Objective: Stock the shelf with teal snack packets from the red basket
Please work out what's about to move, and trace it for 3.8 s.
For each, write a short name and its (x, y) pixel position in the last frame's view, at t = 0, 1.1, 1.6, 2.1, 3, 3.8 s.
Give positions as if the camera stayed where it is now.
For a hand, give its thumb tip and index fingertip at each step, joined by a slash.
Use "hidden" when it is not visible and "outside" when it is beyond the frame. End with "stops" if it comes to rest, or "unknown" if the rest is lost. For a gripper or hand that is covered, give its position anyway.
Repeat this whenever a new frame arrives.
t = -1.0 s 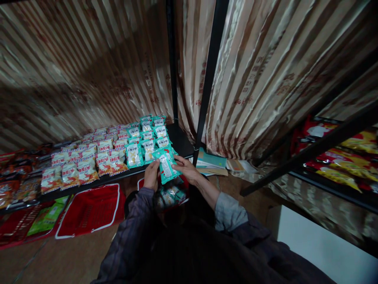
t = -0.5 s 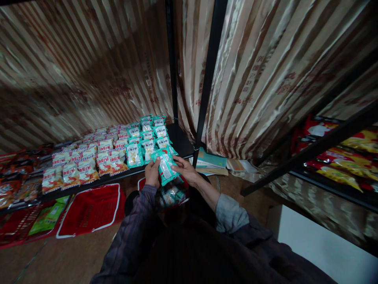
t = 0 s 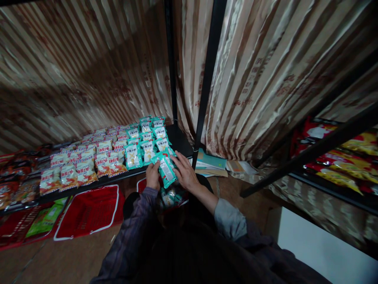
teal snack packet: (167, 168) (173, 166) (171, 172) (169, 168) (178, 168) (172, 150)
left hand: (160, 161)/(159, 164) (160, 158)/(159, 159) (158, 155)/(158, 161) (154, 150)/(154, 155) (167, 153)/(169, 155) (172, 160)/(171, 160)
right hand: (175, 169)/(170, 157) (177, 169)/(175, 163) (177, 176)/(174, 168) (176, 177)/(177, 177) (183, 152)/(184, 152) (183, 150)/(182, 149)

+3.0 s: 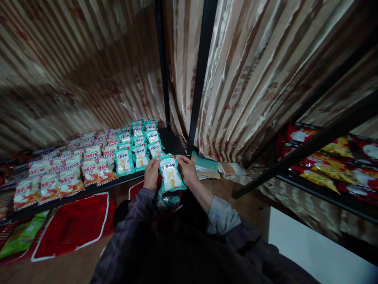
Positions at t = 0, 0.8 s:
teal snack packet: (171, 174) (165, 154)
left hand: (159, 158)/(162, 161) (165, 166)/(164, 166)

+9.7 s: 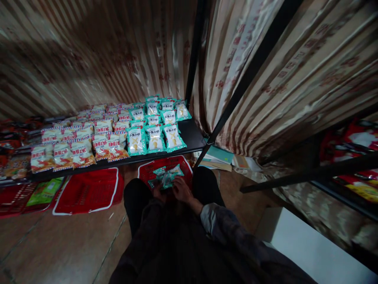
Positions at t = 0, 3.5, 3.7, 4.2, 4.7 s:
right hand: (175, 189)/(171, 188) (178, 174)/(178, 176) (179, 174)/(178, 176) (178, 178)/(177, 176) (178, 177)/(178, 175)

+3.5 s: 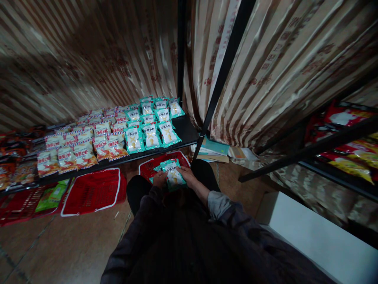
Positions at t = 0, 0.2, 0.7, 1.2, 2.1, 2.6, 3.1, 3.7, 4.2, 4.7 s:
right hand: (176, 167)/(175, 169) (176, 167)/(175, 169) (175, 171)/(175, 169) (175, 170)/(176, 169) (175, 178)/(175, 170) (176, 176)/(175, 170) (176, 176)/(175, 172) (170, 184)/(166, 174) (173, 163)/(172, 162) (174, 163)/(174, 163)

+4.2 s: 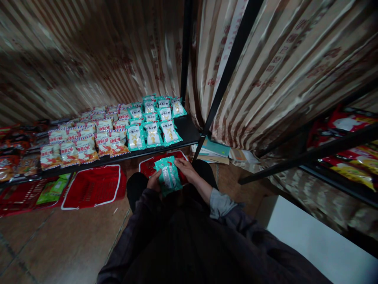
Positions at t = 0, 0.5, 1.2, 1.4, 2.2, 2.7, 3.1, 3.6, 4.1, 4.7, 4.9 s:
teal snack packet: (168, 175) (171, 176) (172, 172) (173, 172) (167, 172) (168, 170) (174, 173) (173, 173) (172, 172) (173, 164) (176, 158)
right hand: (174, 162)/(173, 160) (175, 162)/(174, 162) (176, 157)/(176, 157) (176, 157)/(176, 157) (174, 166)/(174, 160) (169, 172)/(168, 168) (177, 173)/(174, 169) (175, 173)/(172, 170) (178, 183)/(173, 173) (181, 176)/(175, 166) (184, 169)/(178, 160)

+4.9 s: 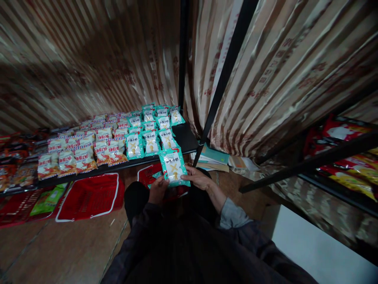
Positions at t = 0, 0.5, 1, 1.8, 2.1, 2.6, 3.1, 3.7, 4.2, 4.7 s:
teal snack packet: (174, 167) (179, 155) (180, 153) (183, 153) (183, 153) (181, 153) (182, 153) (185, 144) (185, 133) (185, 121)
left hand: (171, 180)/(171, 178) (175, 165)/(175, 166) (175, 162)/(175, 163) (176, 162)/(175, 164) (176, 160)/(176, 163) (174, 160)/(175, 165) (175, 159)/(175, 163) (179, 152)/(179, 154) (178, 139)/(179, 138) (181, 132)/(177, 124)
right hand: (182, 179)/(176, 169) (188, 162)/(183, 157) (189, 159)/(184, 155) (190, 159)/(187, 155) (191, 159)/(187, 155) (191, 160)/(186, 155) (190, 159)/(186, 155) (193, 149)/(191, 145) (192, 141)/(196, 132) (192, 131)/(189, 123)

